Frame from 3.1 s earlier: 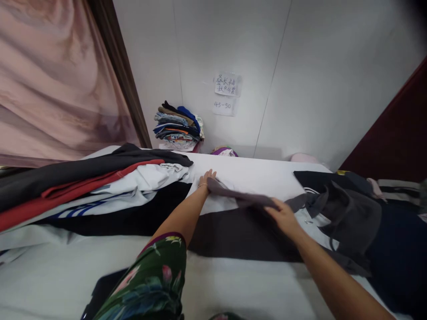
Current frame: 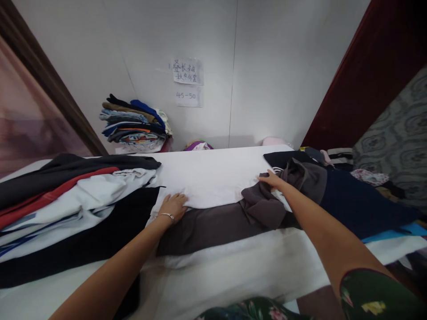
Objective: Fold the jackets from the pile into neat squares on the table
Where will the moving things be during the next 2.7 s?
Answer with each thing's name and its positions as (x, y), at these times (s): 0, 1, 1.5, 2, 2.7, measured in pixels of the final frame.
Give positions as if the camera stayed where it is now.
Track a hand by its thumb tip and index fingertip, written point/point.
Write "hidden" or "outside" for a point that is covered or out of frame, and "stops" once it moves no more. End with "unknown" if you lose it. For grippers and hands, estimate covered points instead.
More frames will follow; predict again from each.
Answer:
gray and white hooded jacket: (230, 220) (228, 219) (230, 218) (233, 218) (244, 216)
left hand: (184, 206)/(188, 200) (179, 208)/(186, 199) (180, 207)/(187, 198) (192, 211)/(191, 198) (202, 227)/(198, 213)
right hand: (258, 178)/(265, 171) (263, 171)/(265, 170) (274, 165)/(276, 164) (263, 175)/(261, 171) (258, 220)/(252, 211)

